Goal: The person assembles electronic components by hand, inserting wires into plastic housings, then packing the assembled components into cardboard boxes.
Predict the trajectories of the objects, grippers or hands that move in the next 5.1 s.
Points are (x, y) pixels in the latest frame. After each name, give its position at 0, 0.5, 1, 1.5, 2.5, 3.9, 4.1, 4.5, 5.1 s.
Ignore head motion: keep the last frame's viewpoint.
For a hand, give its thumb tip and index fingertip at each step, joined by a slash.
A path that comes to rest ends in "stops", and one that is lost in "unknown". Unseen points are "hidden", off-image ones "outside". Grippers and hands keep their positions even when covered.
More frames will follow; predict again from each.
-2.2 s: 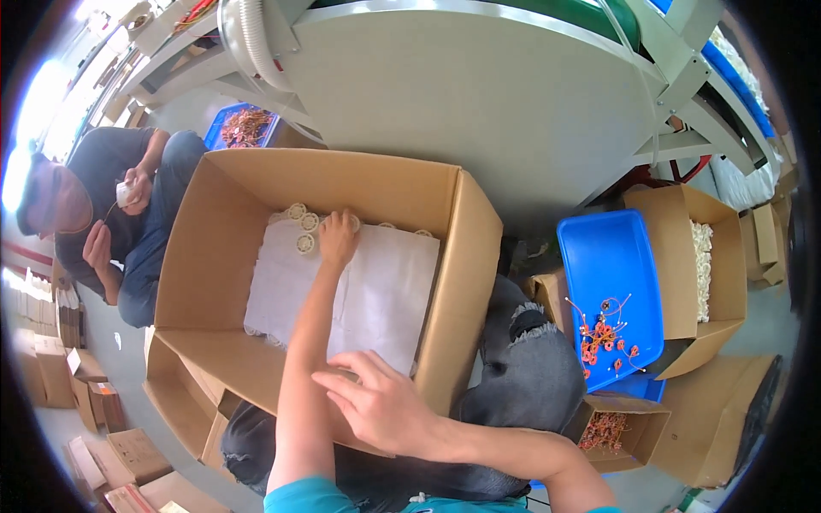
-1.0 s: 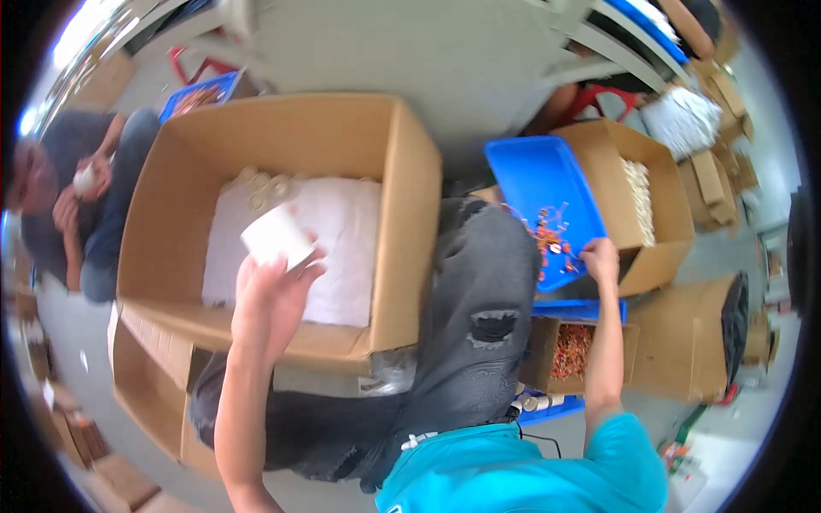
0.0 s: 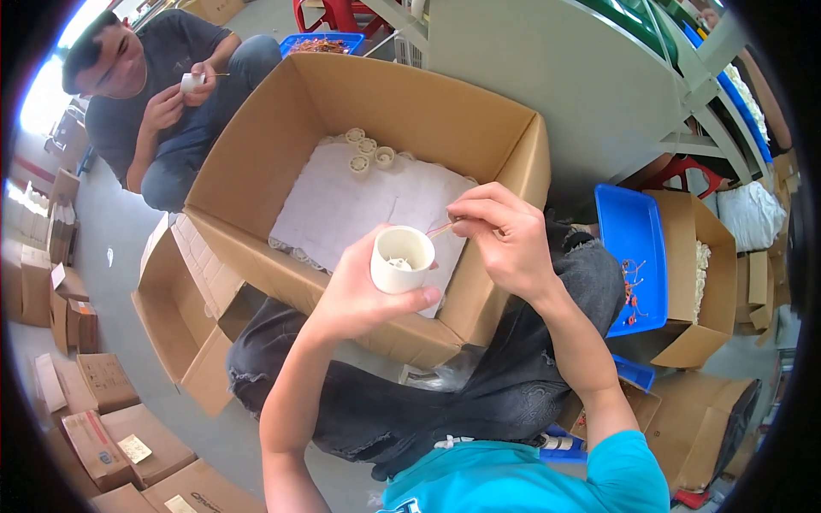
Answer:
white cylindrical plastic housing: (402, 259) (425, 278) (408, 259) (401, 254) (421, 266) outside hidden hidden hidden
orange component with wire lead: (454, 222) (460, 230) (527, 193) (472, 242) (425, 267) hidden hidden hidden hidden
left hand: (436, 290)/(422, 254) (448, 312)/(432, 271) (434, 263)/(403, 224) (431, 257)/(401, 222) (437, 268)/(429, 233) outside outside outside (352, 181)/(343, 143)
right hand: (469, 223)/(455, 212) (464, 239)/(451, 222) (526, 200)/(528, 180) (472, 247)/(477, 232) (432, 275)/(424, 257) (482, 220)/(483, 191) (456, 257)/(453, 219) (459, 271)/(453, 223) (423, 282)/(416, 234)

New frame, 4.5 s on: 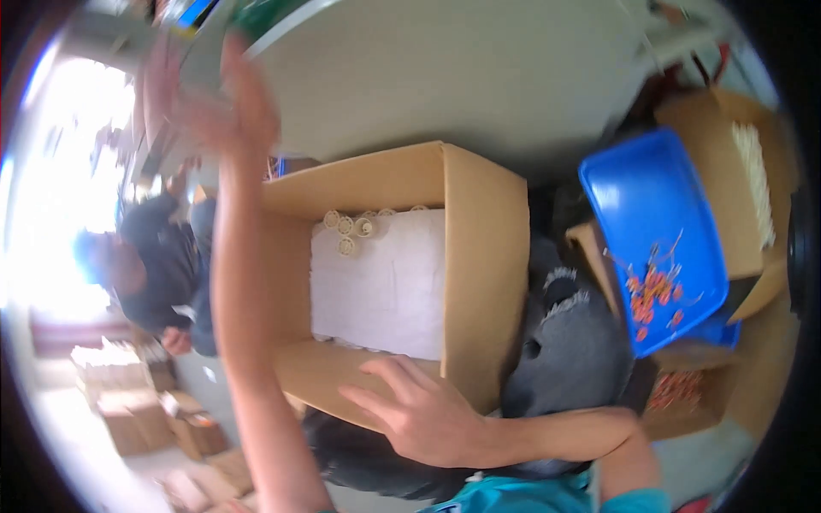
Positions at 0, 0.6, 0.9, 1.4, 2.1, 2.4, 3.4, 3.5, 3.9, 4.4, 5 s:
white cylindrical plastic housing: (348, 245) (348, 245) (315, 243) (320, 329) (391, 408) (378, 448) (379, 405) (366, 392) (391, 397) (380, 400) (389, 395)
orange component with wire lead: hidden hidden hidden hidden (718, 224) (431, 398) (395, 351) (399, 344) (372, 408) (367, 412) (384, 405)
left hand: (246, 69)/(205, 63) (348, 262)/(319, 237) (334, 257)/(314, 234) (286, 325)/(314, 300) (421, 425)/(417, 386) (399, 471)/(405, 420) (414, 417)/(391, 396) (408, 397)/(370, 377) (426, 408)/(391, 377) (419, 410)/(382, 381) (408, 386)/(375, 379)
right hand: (380, 415)/(349, 388) (362, 423)/(336, 394) (368, 401)/(341, 372) (604, 248)/(600, 224) (725, 232)/(713, 207) (454, 398)/(421, 381) (409, 347)/(390, 347) (413, 345)/(393, 346) (377, 402)/(363, 413) (375, 403)/(362, 414) (389, 408)/(378, 404)

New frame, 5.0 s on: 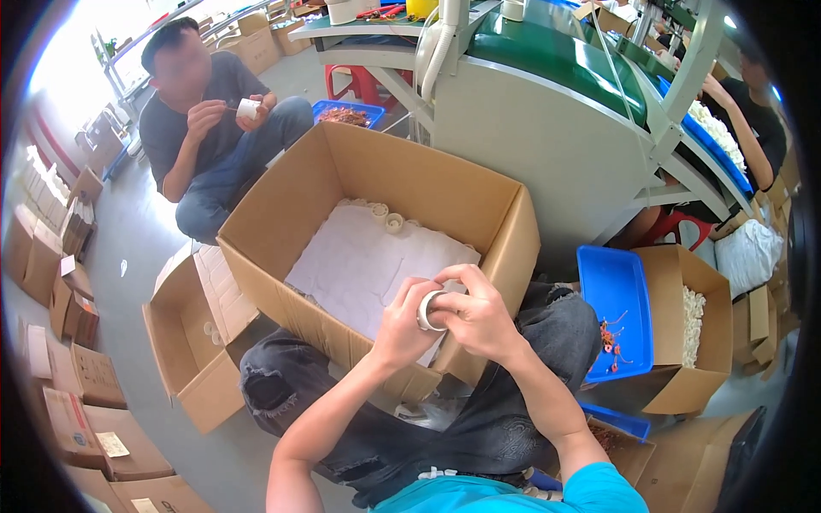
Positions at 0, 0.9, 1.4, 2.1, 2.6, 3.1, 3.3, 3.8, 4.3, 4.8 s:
white cylindrical plastic housing: (434, 310) (428, 308) (430, 308) (431, 306) (427, 305) (433, 304) (426, 303) (431, 307) (438, 201) (508, 17)
left hand: (446, 315)/(440, 287) (447, 313)/(437, 286) (446, 311)/(437, 285) (445, 311)/(437, 284) (442, 304)/(434, 287) (443, 307)/(437, 283) (441, 304)/(433, 280) (444, 309)/(437, 284) (461, 220)/(445, 173) (528, 32)/(505, 8)
right hand: (438, 315)/(435, 306) (438, 313)/(432, 303) (439, 308)/(431, 301) (438, 307)/(430, 300) (436, 309)/(427, 301) (440, 307)/(432, 298) (435, 305)/(428, 298) (436, 308)/(429, 303) (492, 263)/(497, 240) (435, 316)/(433, 288)

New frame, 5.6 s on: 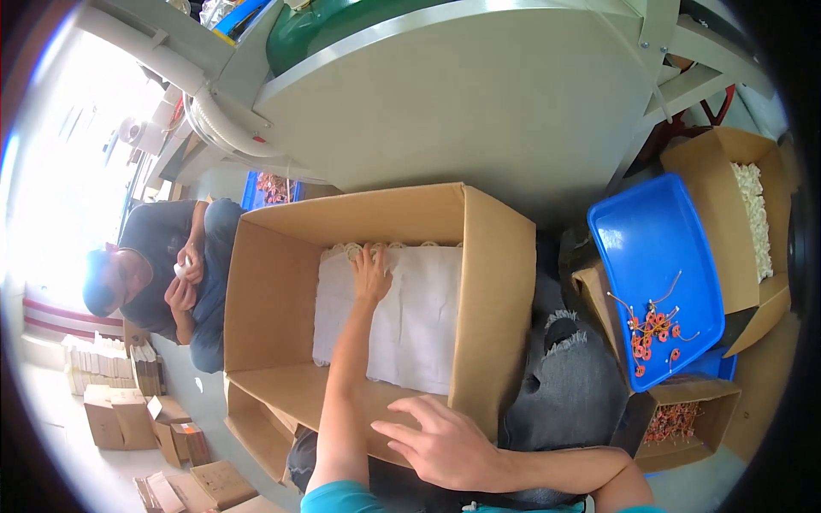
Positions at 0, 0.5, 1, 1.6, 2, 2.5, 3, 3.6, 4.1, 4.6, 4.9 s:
white cylindrical plastic housing: (373, 253) (375, 252) (373, 447) (388, 445) (363, 449) (352, 427) (340, 412) (341, 429) (344, 425) (367, 428) (365, 435)
orange component with wire lead: hidden hidden (670, 315) (538, 367) (351, 393) (379, 360) (371, 369) (364, 432) (364, 434) hidden hidden
left hand: (383, 268)/(378, 244) (369, 264)/(360, 249) (363, 464)/(390, 402) (414, 447)/(401, 392) (390, 445)/(344, 382) (344, 413)/(343, 372) (311, 398)/(335, 376) (382, 419)/(344, 399) (383, 416)/(345, 398) (401, 415)/(366, 404) (401, 417)/(364, 408)
right hand: (393, 448)/(375, 427) (381, 421)/(365, 399) (675, 318)/(678, 305) (713, 304)/(715, 288) (349, 397)/(342, 378) (388, 366)/(373, 355) (379, 374)/(363, 359) (374, 433)/(354, 432) (373, 432)/(355, 435) (379, 435)/(363, 435) (381, 433)/(370, 431)

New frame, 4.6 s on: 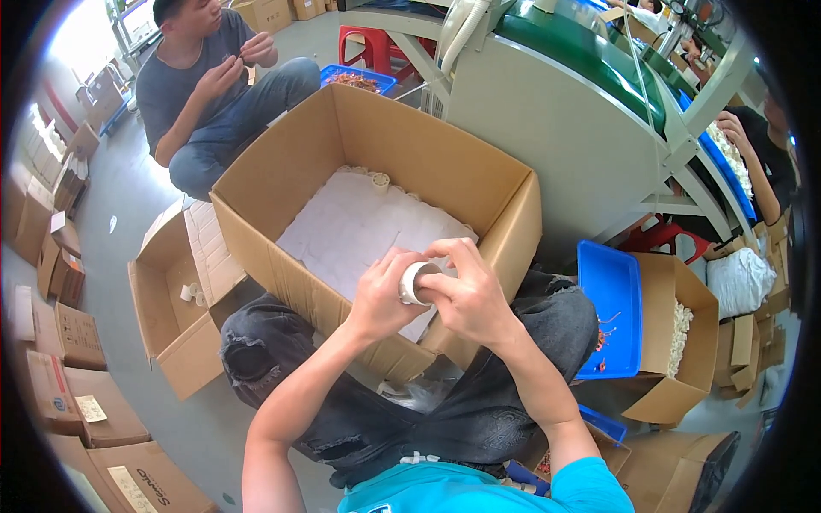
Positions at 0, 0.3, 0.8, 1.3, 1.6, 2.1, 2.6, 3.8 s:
left hand: (430, 296)/(423, 263) (437, 294)/(427, 262) (440, 296)/(429, 266) (437, 295)/(427, 264) (434, 290)/(421, 259) (429, 289)/(418, 261) (428, 287)/(421, 255) (510, 89)/(512, 54)
right hand: (430, 291)/(423, 280) (431, 290)/(426, 283) (429, 291)/(422, 281) (427, 283)/(418, 275) (426, 283)/(418, 272) (422, 289)/(414, 279) (422, 284)/(415, 273) (456, 283)/(452, 258)

